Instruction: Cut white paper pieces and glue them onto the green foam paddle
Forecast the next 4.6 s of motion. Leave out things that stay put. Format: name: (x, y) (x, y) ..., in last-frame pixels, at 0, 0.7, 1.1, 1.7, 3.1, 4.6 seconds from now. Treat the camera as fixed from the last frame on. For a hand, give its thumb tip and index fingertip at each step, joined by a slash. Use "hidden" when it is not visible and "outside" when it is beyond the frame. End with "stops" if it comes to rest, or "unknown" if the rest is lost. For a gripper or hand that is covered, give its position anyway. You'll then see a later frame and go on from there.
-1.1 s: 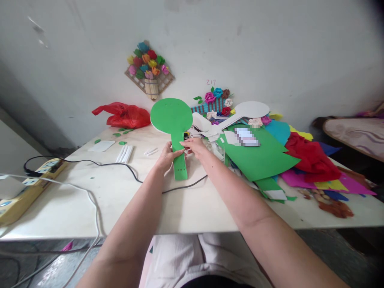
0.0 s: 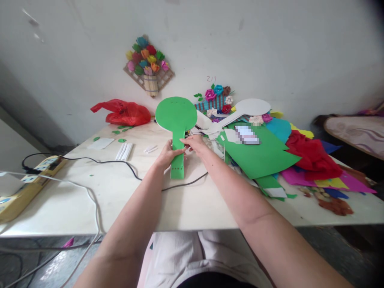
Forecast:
green foam paddle: (177, 128) (157, 125) (157, 126) (155, 128) (160, 126) (158, 130)
left hand: (186, 150)/(179, 142) (176, 141)/(166, 139) (176, 141)/(167, 140) (174, 140)/(166, 141) (179, 147)/(174, 144) (175, 144)/(169, 142)
right hand: (180, 140)/(184, 143) (172, 149)/(179, 154) (172, 151)/(177, 154) (173, 145)/(176, 155) (174, 154)/(180, 156) (171, 158)/(179, 158)

